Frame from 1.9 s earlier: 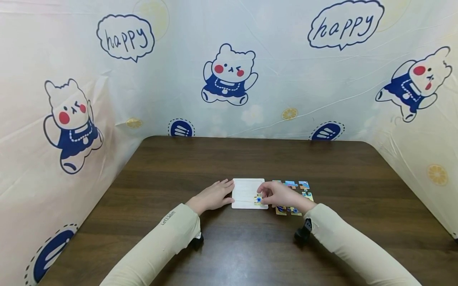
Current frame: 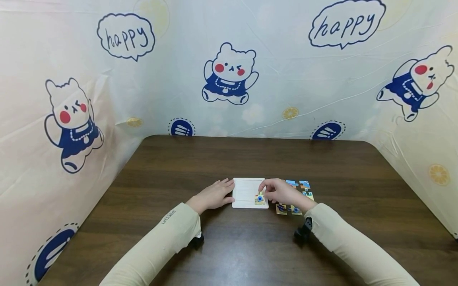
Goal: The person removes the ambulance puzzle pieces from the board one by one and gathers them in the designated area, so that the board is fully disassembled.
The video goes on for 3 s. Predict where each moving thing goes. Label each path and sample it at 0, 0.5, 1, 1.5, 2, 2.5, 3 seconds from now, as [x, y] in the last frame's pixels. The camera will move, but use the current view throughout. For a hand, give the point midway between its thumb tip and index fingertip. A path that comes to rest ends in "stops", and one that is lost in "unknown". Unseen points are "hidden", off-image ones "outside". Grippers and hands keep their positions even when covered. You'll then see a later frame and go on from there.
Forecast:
yellow puzzle piece with blue wheel: [260, 199] [263, 195] [278, 192] [292, 194] [305, 201] [312, 209] [313, 209]
right hand: [255, 195] [259, 191] [275, 187] [289, 190] [302, 195] [306, 202] [307, 203]

